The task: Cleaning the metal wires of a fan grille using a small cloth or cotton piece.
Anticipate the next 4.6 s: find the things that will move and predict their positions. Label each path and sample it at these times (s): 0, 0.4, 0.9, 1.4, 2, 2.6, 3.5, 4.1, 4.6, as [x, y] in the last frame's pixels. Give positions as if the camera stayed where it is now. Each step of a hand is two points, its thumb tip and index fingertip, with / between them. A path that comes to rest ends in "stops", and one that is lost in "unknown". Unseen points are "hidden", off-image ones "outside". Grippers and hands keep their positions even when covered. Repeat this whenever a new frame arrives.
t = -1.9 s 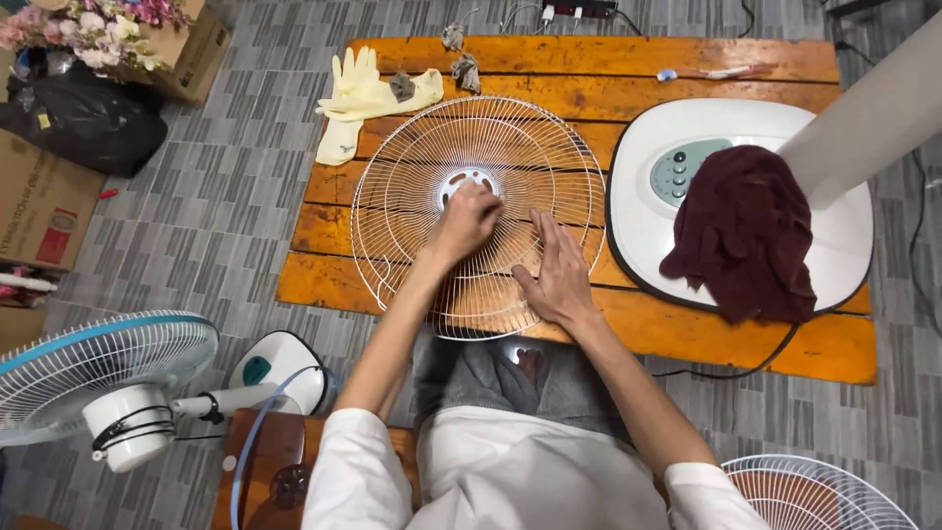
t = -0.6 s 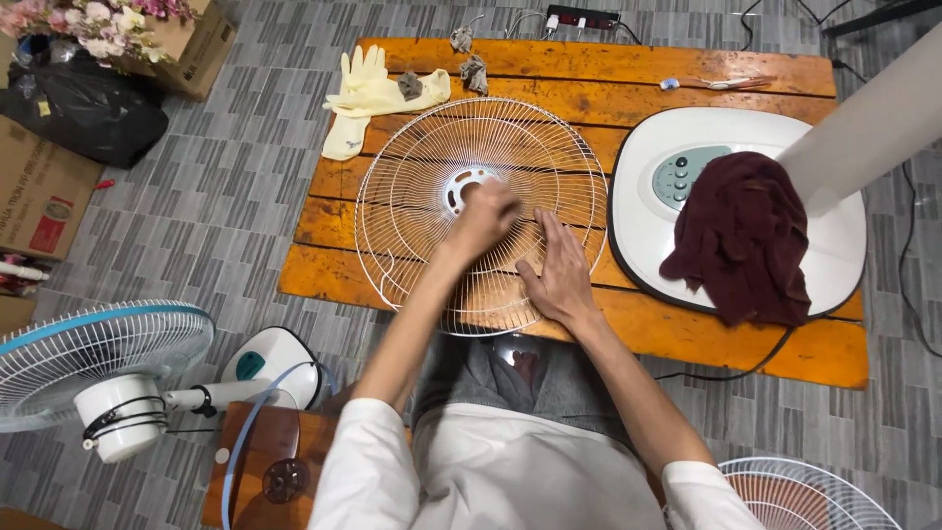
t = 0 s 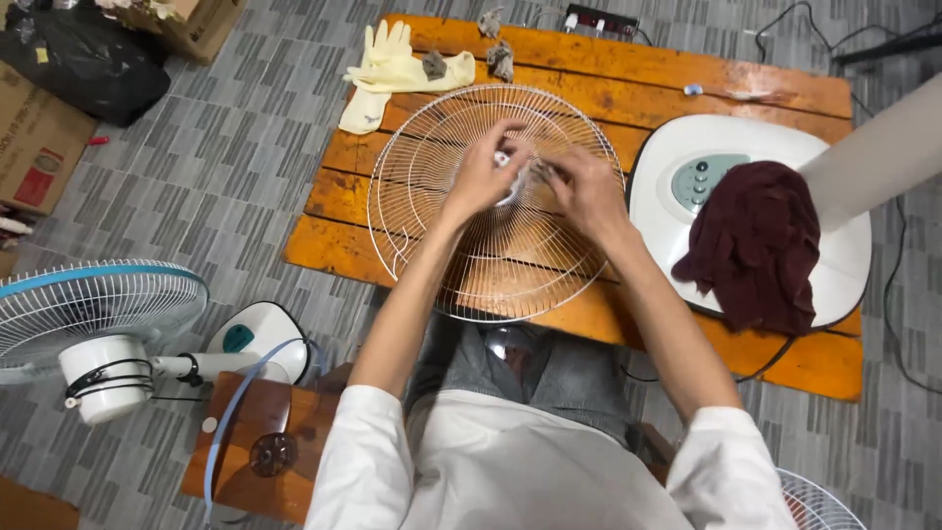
small grey cloth piece: [539, 166] [549, 201] [529, 172] [539, 175] [534, 179] [532, 176] [574, 193] [548, 193] [528, 184]
left hand: [530, 153]/[531, 128] [509, 177]/[506, 152] stops
right hand: [540, 175]/[536, 162] [546, 202]/[542, 198] [533, 173]/[536, 169] [540, 181]/[537, 178] [547, 186]/[543, 175] [536, 186]/[536, 179] [573, 198]/[573, 199] [549, 200]/[554, 196] [530, 193]/[528, 183]

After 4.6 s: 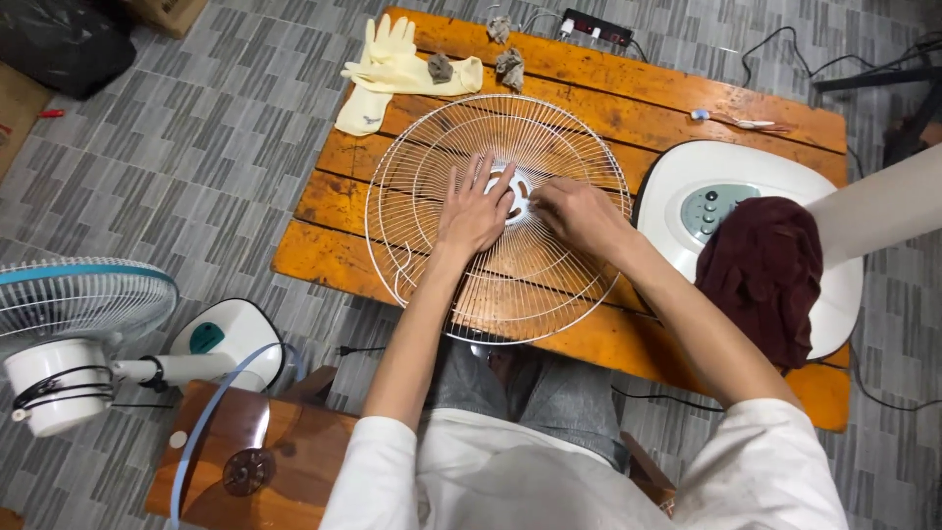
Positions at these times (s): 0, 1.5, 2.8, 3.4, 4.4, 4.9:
small grey cloth piece: [536, 205] [551, 222] [549, 221] [537, 217] [558, 189] [535, 189]
right hand: [538, 214]/[536, 204] [558, 230]/[563, 222] [543, 221]/[551, 217] [539, 224]/[545, 216] [553, 192]/[562, 193] [536, 196]/[543, 187]

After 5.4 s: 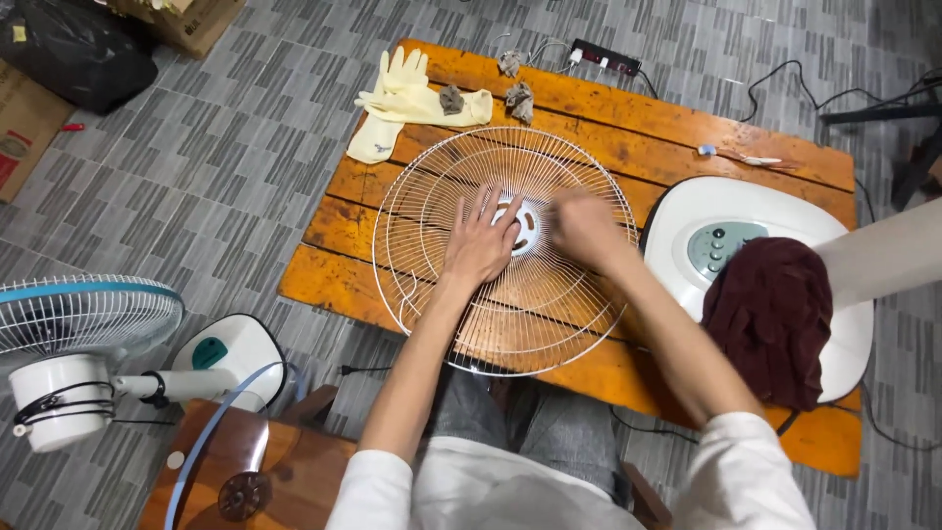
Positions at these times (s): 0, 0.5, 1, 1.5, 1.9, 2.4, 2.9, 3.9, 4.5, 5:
small grey cloth piece: [552, 219] [563, 217] [551, 196] [550, 212] [517, 219] [490, 230] [489, 226] [533, 198] [495, 212] [536, 224]
left hand: [519, 228]/[523, 199] [518, 225]/[523, 198] [519, 227]/[523, 197] [518, 224]/[523, 195] [475, 196]/[467, 160] [453, 191]/[453, 161] [448, 189]/[450, 162] [449, 190]/[450, 163] [457, 194]/[456, 162] [456, 193]/[456, 163]
right hand: [552, 228]/[556, 222] [562, 218]/[566, 217] [562, 194]/[556, 189] [562, 224]/[554, 213] [524, 223]/[519, 218] [488, 237]/[491, 234] [482, 221]/[485, 219] [538, 207]/[542, 198] [497, 216]/[501, 217] [547, 241]/[547, 235]

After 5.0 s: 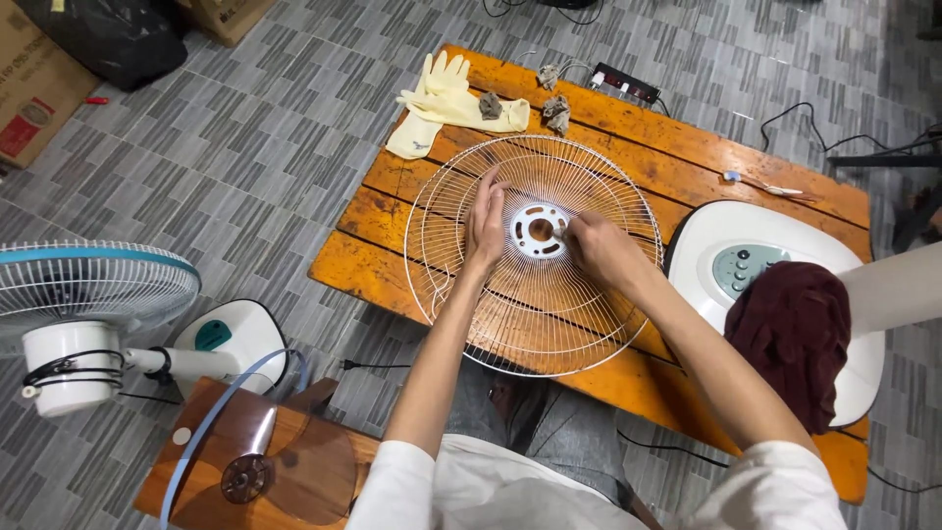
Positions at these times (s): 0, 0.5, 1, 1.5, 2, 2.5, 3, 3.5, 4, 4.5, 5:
small grey cloth piece: [565, 233] [577, 218] [578, 214] [564, 231] [602, 211] [593, 228] [584, 225] [607, 215] [588, 223] [588, 213] [593, 212]
left hand: [501, 192]/[502, 164] [536, 215]/[529, 185] [544, 224]/[537, 192] stops
right hand: [574, 249]/[575, 244] [579, 224]/[574, 212] [591, 224]/[584, 214] [564, 248]/[557, 242] [607, 219]/[603, 210] [617, 232]/[610, 230] [587, 230]/[586, 227] [606, 233]/[606, 226] [589, 226]/[589, 225] [591, 239]/[591, 231] [596, 230]/[593, 225]

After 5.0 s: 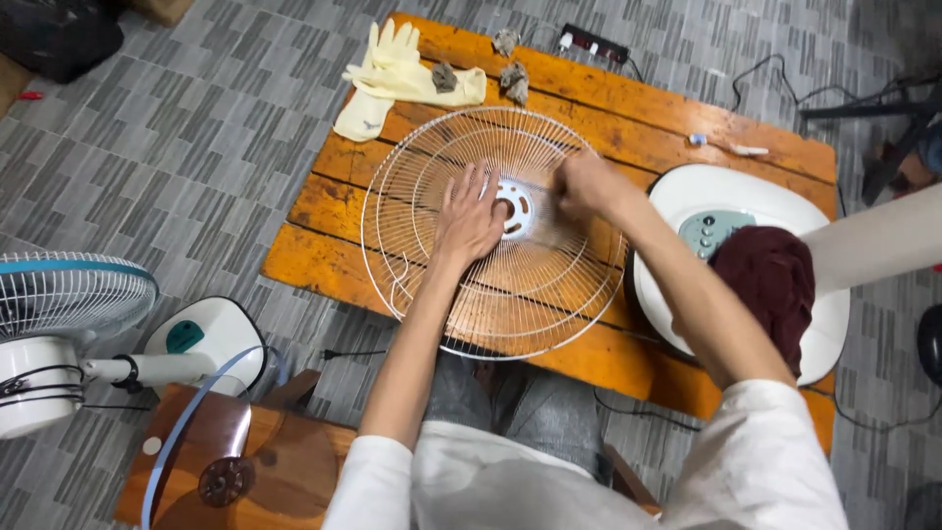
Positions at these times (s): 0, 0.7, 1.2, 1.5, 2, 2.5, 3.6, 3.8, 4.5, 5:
small grey cloth piece: [559, 187] [575, 159] [563, 191] [569, 196] [549, 195] [551, 191] [504, 186] [494, 132] [455, 135] [456, 152]
left hand: [505, 205]/[499, 171] [502, 206]/[500, 171] [501, 205]/[499, 171] [500, 204]/[498, 172] [501, 204]/[498, 170] [502, 208]/[499, 172] [513, 223]/[510, 219] [513, 221]/[508, 223] stops
right hand: [563, 205]/[560, 200] [575, 166]/[578, 163] [563, 178]/[569, 179] [573, 189]/[577, 185] [546, 196]/[547, 192] [553, 192]/[554, 190] [512, 193]/[506, 185] [497, 141]/[487, 142] [459, 139]/[451, 138] [459, 165]/[455, 161]

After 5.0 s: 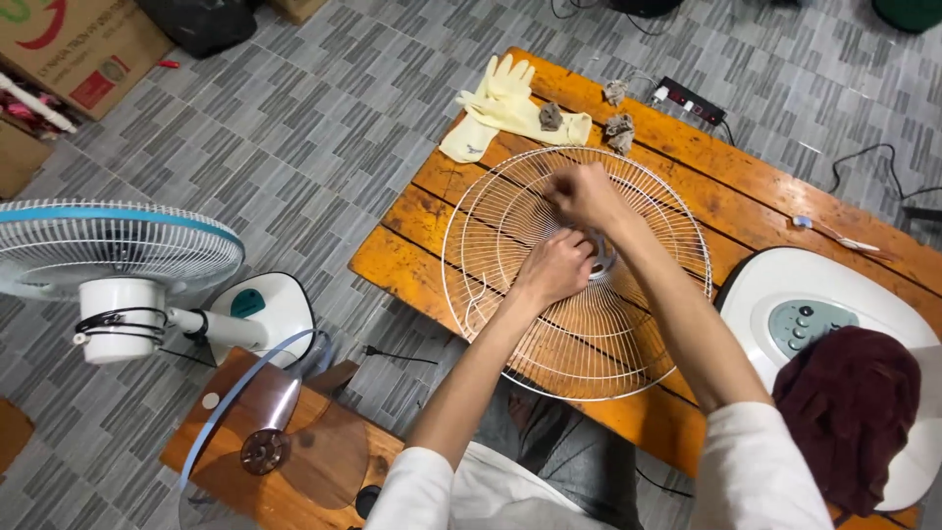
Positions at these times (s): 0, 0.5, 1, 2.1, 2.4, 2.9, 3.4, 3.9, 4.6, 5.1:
small grey cloth piece: [552, 190] [629, 286] [611, 372] [627, 368] [632, 370] [620, 339] [634, 341] [651, 356] [648, 325] [676, 342]
left hand: [591, 262]/[586, 261] [553, 289]/[560, 285] [583, 330]/[593, 302] stops
right hand: [552, 203]/[549, 199] [629, 290]/[632, 276] [610, 379]/[615, 378] [625, 371]/[633, 380] [632, 377]/[638, 385] [624, 338]/[628, 342] [632, 343]/[637, 347] [653, 352]/[660, 361] [651, 321]/[656, 325] [682, 340]/[683, 344]

